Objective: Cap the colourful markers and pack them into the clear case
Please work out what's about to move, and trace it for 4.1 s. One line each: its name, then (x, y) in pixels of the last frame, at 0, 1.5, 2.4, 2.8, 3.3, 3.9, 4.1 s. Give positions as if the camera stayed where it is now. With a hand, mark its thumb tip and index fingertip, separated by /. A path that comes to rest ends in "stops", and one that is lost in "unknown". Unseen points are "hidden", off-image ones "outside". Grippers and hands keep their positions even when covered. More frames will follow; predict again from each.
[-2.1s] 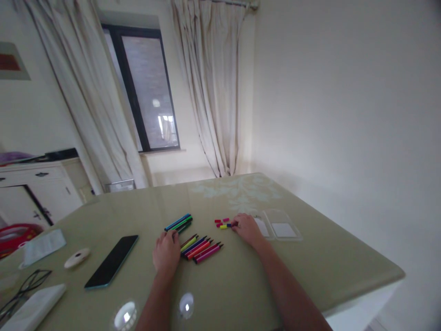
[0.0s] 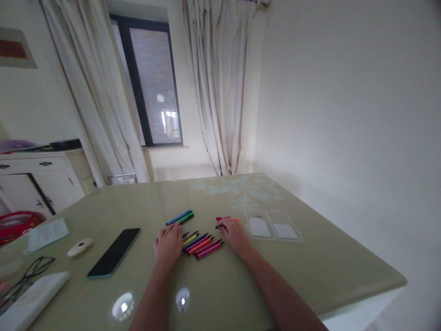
bright green marker: (184, 219) (184, 219) (184, 219) (184, 219) (184, 219) (198, 227) (200, 231)
dark green marker: (185, 235) (177, 241) stops
black marker: (185, 221) (209, 230) (183, 221) (176, 228) (178, 233) stops
black cap: hidden (214, 229) (238, 213) stops
left hand: (179, 227)/(180, 225) (208, 233)/(211, 236) (183, 223)/(183, 226) (176, 234)/(176, 235) (174, 228)/(176, 227) (185, 228)/(186, 230) (194, 232)/(195, 232)
right hand: (221, 227)/(217, 227) (212, 233)/(206, 228) (233, 214)/(229, 213) (238, 216)/(236, 219) (236, 216)/(232, 214) (211, 228)/(208, 222) (210, 228)/(207, 228)

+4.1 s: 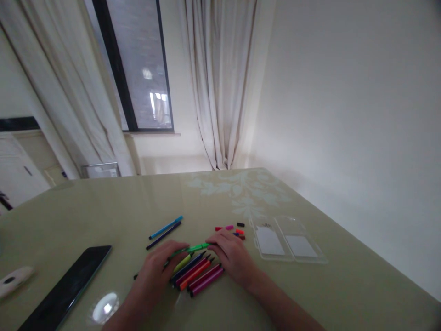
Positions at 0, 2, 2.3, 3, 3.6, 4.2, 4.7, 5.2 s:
bright green marker: (195, 248) (167, 255) (164, 260) stops
light blue marker: (166, 228) (166, 228) (166, 228) (166, 228) (166, 228) (167, 227) (178, 229) (200, 255)
navy marker: (164, 235) (164, 235) (162, 236) (195, 250) (168, 241) (153, 270) stops
bright green cap: (205, 246) (214, 234) stops
light blue cap: hidden hidden hidden hidden hidden hidden (192, 220) (211, 251)
left hand: (186, 251)/(188, 248) (167, 248)/(167, 252) (159, 239)/(161, 240) (186, 253)/(186, 249) (170, 243)/(172, 238) (150, 240)/(156, 235) (161, 238)/(166, 235) (190, 258)/(195, 253)

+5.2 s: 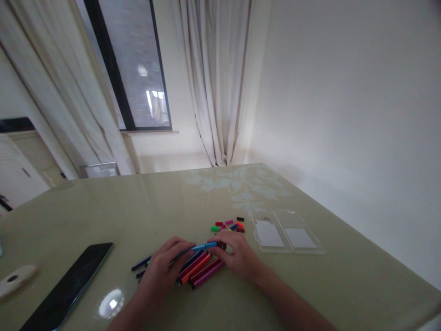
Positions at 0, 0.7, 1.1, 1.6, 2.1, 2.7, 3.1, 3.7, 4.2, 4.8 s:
light blue marker: (200, 247) (152, 246) (149, 262) stops
pink marker: (208, 275) (208, 275) (208, 275) (208, 275) (208, 275) (208, 275) (207, 258) (202, 248) (202, 250) (212, 266)
light blue cap: (212, 245) (236, 221) (231, 232) (233, 235) stops
pink cap: (229, 222) (229, 222) (229, 222) (229, 222) (229, 222) hidden hidden (225, 230) (216, 242) hidden
left hand: (192, 251)/(196, 247) (153, 242)/(152, 243) (155, 264)/(159, 244) (177, 247)/(175, 237) (208, 280)/(209, 274) (208, 277)/(210, 269) (198, 263)/(200, 258) (195, 253)/(200, 245) (198, 255)/(203, 248) (208, 273)/(213, 267)
right hand: (209, 249)/(207, 244) (236, 222)/(231, 221) (231, 233)/(227, 230) (233, 235)/(231, 234) (234, 221)/(231, 223) (229, 220)/(227, 222) (225, 222)/(226, 227) (222, 230)/(221, 229) (214, 245)/(213, 242) (226, 222)/(222, 224)

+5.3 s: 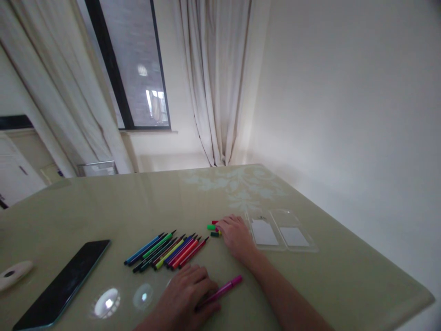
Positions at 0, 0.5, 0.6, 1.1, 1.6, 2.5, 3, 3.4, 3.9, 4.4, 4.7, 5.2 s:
red marker: (193, 253) (193, 253) (196, 250) (199, 256) (197, 244) (201, 245) (207, 254) (212, 276) (209, 281) stops
magenta marker: (183, 252) (183, 252) (183, 252) (183, 252) (183, 252) (183, 252) (183, 252) (183, 252) (183, 252) (188, 247) (188, 243) (191, 241)
red cap: (215, 222) (215, 222) (215, 222) (215, 220) (220, 215) (214, 237) hidden hidden hidden hidden hidden hidden
left hand: (218, 304)/(215, 297) (188, 253)/(188, 254) (190, 257)/(189, 258) (195, 264)/(195, 263) (191, 252)/(192, 250) (193, 253)/(198, 245) (199, 262)/(203, 258) (208, 280)/(211, 285) (178, 251)/(183, 251) (182, 251)/(182, 255) (183, 247)/(183, 251) (186, 245)/(188, 244)
right hand: (219, 228)/(215, 228) (224, 224)/(219, 224) (230, 219)/(224, 218) (217, 226)/(213, 225) (220, 219)/(219, 217) (212, 239)/(210, 237) (218, 228)/(216, 225) (223, 228)/(216, 229) (223, 230)/(216, 231) (219, 228)/(214, 231) (218, 226)/(217, 222) (216, 229)/(216, 225)

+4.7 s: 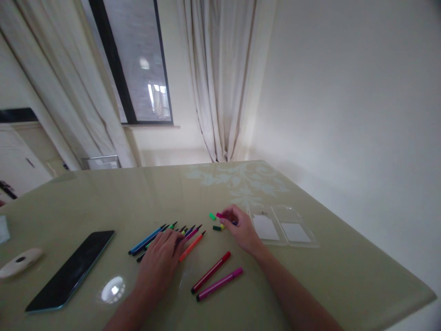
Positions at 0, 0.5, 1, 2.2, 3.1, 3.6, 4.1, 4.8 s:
bright green marker: (171, 227) (171, 227) (171, 227) (171, 227) (171, 227) (166, 231) (171, 227) (195, 234)
magenta marker: (191, 234) (194, 233) (196, 234) (202, 240) (211, 263) (206, 271) stops
bright green cap: (212, 217) (212, 217) (212, 217) (212, 217) (212, 217) (215, 220) (215, 222) (210, 231)
magenta cap: (220, 215) (221, 219) (222, 221) (214, 234) hidden hidden hidden hidden
left hand: (185, 240)/(185, 243) (188, 237)/(190, 236) (189, 239)/(192, 234) (196, 247)/(201, 242) (209, 268)/(207, 274) (157, 234)/(159, 238) (164, 233)/(165, 233) (188, 242)/(190, 237)
right hand: (220, 220)/(219, 216) (218, 222)/(218, 218) (219, 221)/(220, 214) (209, 238)/(210, 237) (213, 224)/(210, 222) (215, 222)/(215, 218) (214, 223)/(213, 220) (208, 231)/(207, 228)

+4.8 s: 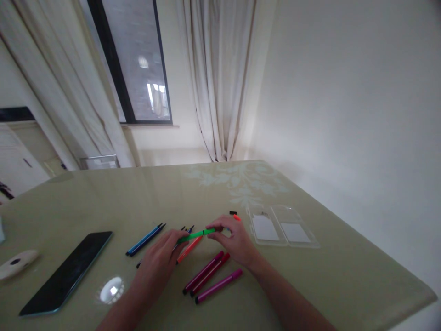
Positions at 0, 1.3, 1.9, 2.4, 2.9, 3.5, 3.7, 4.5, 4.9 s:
bright green marker: (193, 236) (204, 263) stops
dark green marker: (156, 250) (156, 250) (156, 250) (156, 250) (156, 250) (156, 250) (156, 250) (169, 237) (184, 239)
orange marker: (189, 250) (196, 241) (195, 237) (199, 237) (203, 242) (211, 262) (205, 269) stops
orange cap: (237, 218) (236, 217) (216, 224) (212, 233) hidden hidden hidden hidden hidden
left hand: (187, 243)/(188, 238) (195, 252)/(196, 255) (189, 241)/(189, 240) (192, 245)/(194, 240) (198, 252)/(199, 250) (205, 263)/(206, 266) (192, 249)/(194, 253) (167, 241)/(166, 248) (186, 240)/(186, 238)
right hand: (208, 232)/(206, 228) (238, 215)/(238, 219) (217, 226)/(215, 223) (213, 232)/(211, 231) (215, 227)/(211, 227) (218, 230)/(215, 230) (218, 229)/(216, 228) (215, 225)/(212, 224) (210, 229)/(209, 228)

